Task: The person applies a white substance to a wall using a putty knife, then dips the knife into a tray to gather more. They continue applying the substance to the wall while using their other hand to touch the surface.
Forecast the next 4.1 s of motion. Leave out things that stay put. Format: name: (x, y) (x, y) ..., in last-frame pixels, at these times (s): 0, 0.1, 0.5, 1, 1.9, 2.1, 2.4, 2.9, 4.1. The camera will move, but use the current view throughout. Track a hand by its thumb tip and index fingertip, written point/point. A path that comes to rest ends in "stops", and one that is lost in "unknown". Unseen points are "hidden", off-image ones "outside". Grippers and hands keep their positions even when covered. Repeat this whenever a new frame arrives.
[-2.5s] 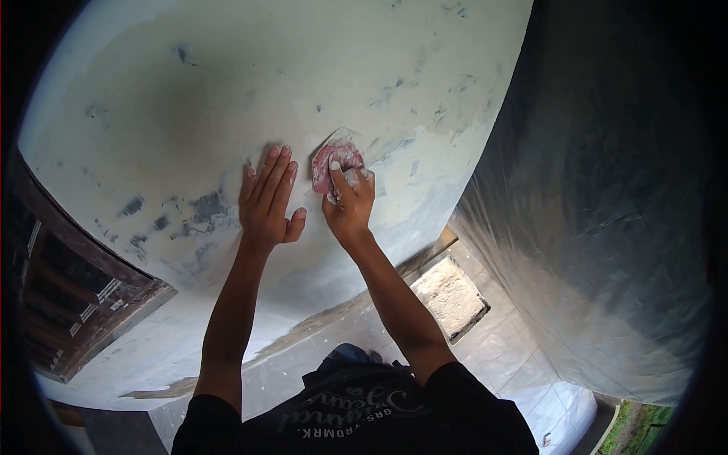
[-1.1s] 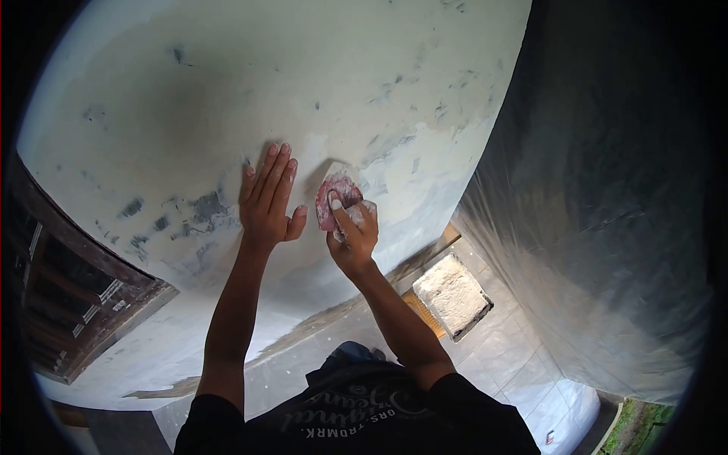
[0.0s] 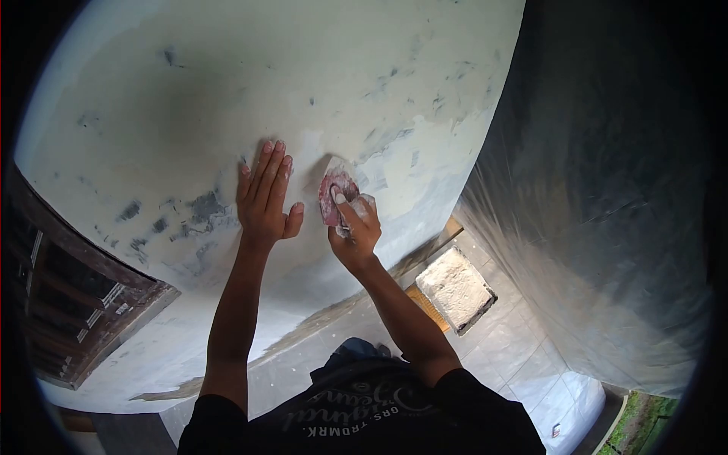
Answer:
red plaster-stained putty knife: (338, 190) (355, 150) (334, 212) (340, 186) (346, 158) (308, 236) (328, 245) (375, 228) (347, 185)
right hand: (335, 213)/(336, 196) (346, 177)/(354, 155) (329, 231)/(329, 215) (336, 213)/(338, 187) (336, 174)/(350, 149) (304, 255)/(305, 242) (328, 253)/(332, 242) (375, 237)/(376, 217) (341, 211)/(351, 179)

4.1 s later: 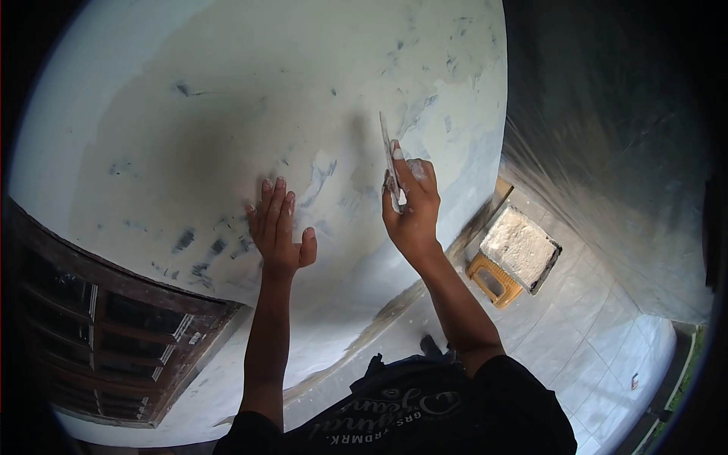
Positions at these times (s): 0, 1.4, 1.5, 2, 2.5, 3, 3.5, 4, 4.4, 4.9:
red plaster-stained putty knife: (390, 162) (361, 161) (362, 188) (341, 162) (336, 152) (337, 143) (346, 145) (355, 157) (352, 215) (348, 211)
left hand: (306, 227)/(287, 190) (309, 224)/(300, 192) (310, 224)/(300, 193) (319, 221)/(308, 184) (312, 226)/(296, 187) unknown
right hand: (392, 188)/(393, 154) (361, 191)/(363, 160) (362, 215)/(363, 188) (345, 194)/(338, 162) (345, 182)/(332, 151) (346, 174)/(338, 141) (348, 178)/(346, 144) (358, 190)/(357, 156) (353, 236)/(350, 212) (352, 232)/(347, 206)

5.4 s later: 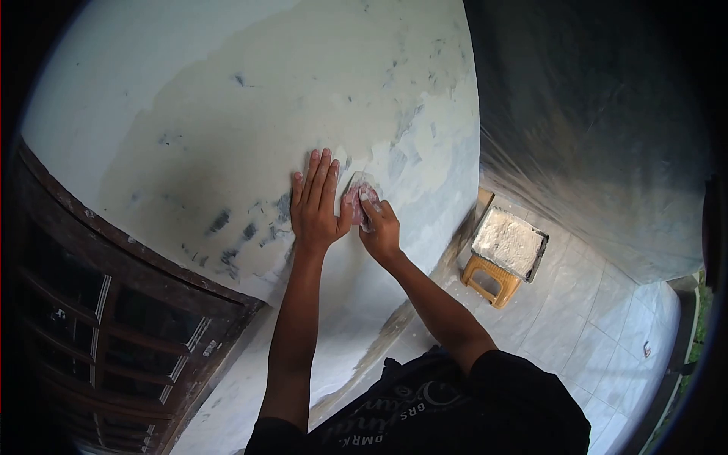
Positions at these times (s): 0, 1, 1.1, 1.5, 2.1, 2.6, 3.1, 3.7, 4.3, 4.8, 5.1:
red plaster-stained putty knife: (361, 199) (368, 153) (374, 181) (365, 142) (359, 151) (356, 147) (360, 144) (360, 147) (358, 163) (366, 153) (381, 176)
right hand: (365, 220)/(362, 197) (380, 175)/(370, 152) (387, 200)/(374, 182) (381, 169)/(369, 145) (377, 177)/(361, 156) (374, 172)/(361, 151) (377, 170)/(362, 149) (377, 175)/(363, 152) (374, 188)/(361, 166) (381, 179)/(370, 157) (393, 200)/(383, 180)

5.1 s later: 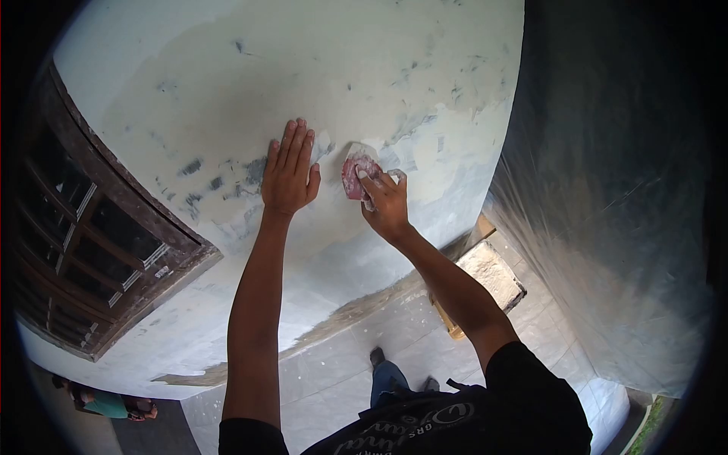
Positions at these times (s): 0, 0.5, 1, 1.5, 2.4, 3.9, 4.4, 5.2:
red plaster-stained putty knife: (361, 172) (360, 185) (353, 199) (353, 195) (349, 143) (363, 148) (387, 234) (507, 248)
right hand: (366, 198)/(359, 175) (364, 210)/(357, 189) (360, 221)/(351, 203) (362, 215)/(351, 195) (358, 171)/(348, 145) (368, 178)/(360, 154) (394, 254)/(390, 236) (507, 261)/(506, 250)

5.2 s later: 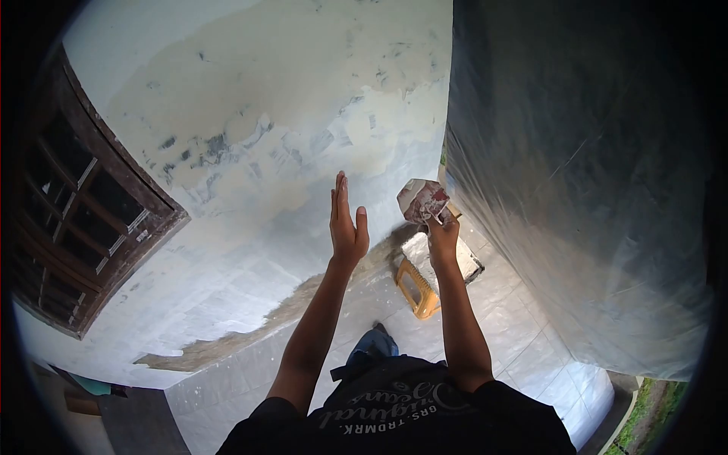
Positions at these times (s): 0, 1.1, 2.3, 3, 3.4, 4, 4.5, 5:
red plaster-stained putty knife: (423, 201) (481, 189) (436, 242) (432, 241) (430, 245) (431, 242) (444, 250) (427, 244)
left hand: (359, 207)/(345, 179) (450, 182)/(439, 168) (424, 223)/(420, 221) (423, 226)/(420, 226) (423, 226)/(421, 226) (419, 218)/(416, 221) (427, 223)/(422, 224) (418, 231)/(413, 231)
right hand: (423, 213)/(423, 204) (484, 196)/(482, 191) (437, 245)/(442, 244) (432, 243)/(437, 242) (430, 247)/(435, 248) (433, 244)/(435, 242) (446, 252)/(449, 249) (427, 246)/(431, 245)

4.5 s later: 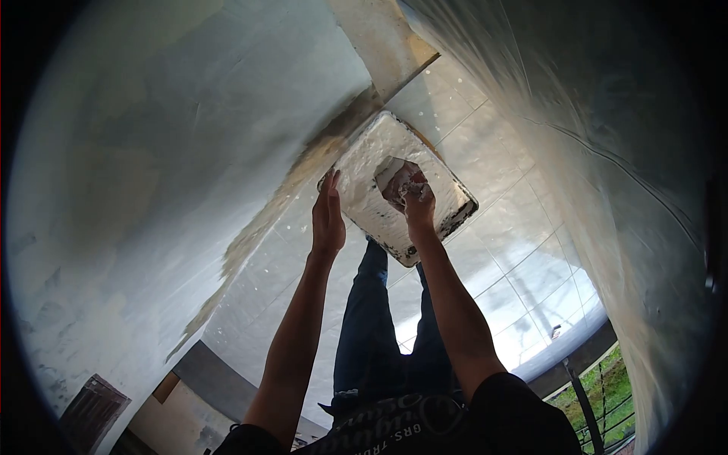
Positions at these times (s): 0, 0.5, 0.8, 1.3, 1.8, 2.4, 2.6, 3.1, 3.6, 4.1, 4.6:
red plaster-stained putty knife: (398, 183) (366, 166) (360, 169) (359, 179) (358, 205) (212, 451) outside outside (114, 436) (89, 416) hidden
left hand: (332, 190)/(330, 170) (336, 167)/(331, 155) (334, 163)/(329, 151) (327, 159)/(327, 152) (261, 260)/(257, 210) outside/(126, 454) outside outside outside/(93, 435) (93, 419)/(74, 409) (91, 407)/(74, 394)
right hand: (402, 191)/(409, 177) (366, 173)/(375, 165) (359, 176)/(367, 168) (360, 185)/(366, 175) (369, 228)/(368, 199) outside/(215, 442) outside outside (134, 452)/(117, 436) (102, 417)/(93, 418) unknown

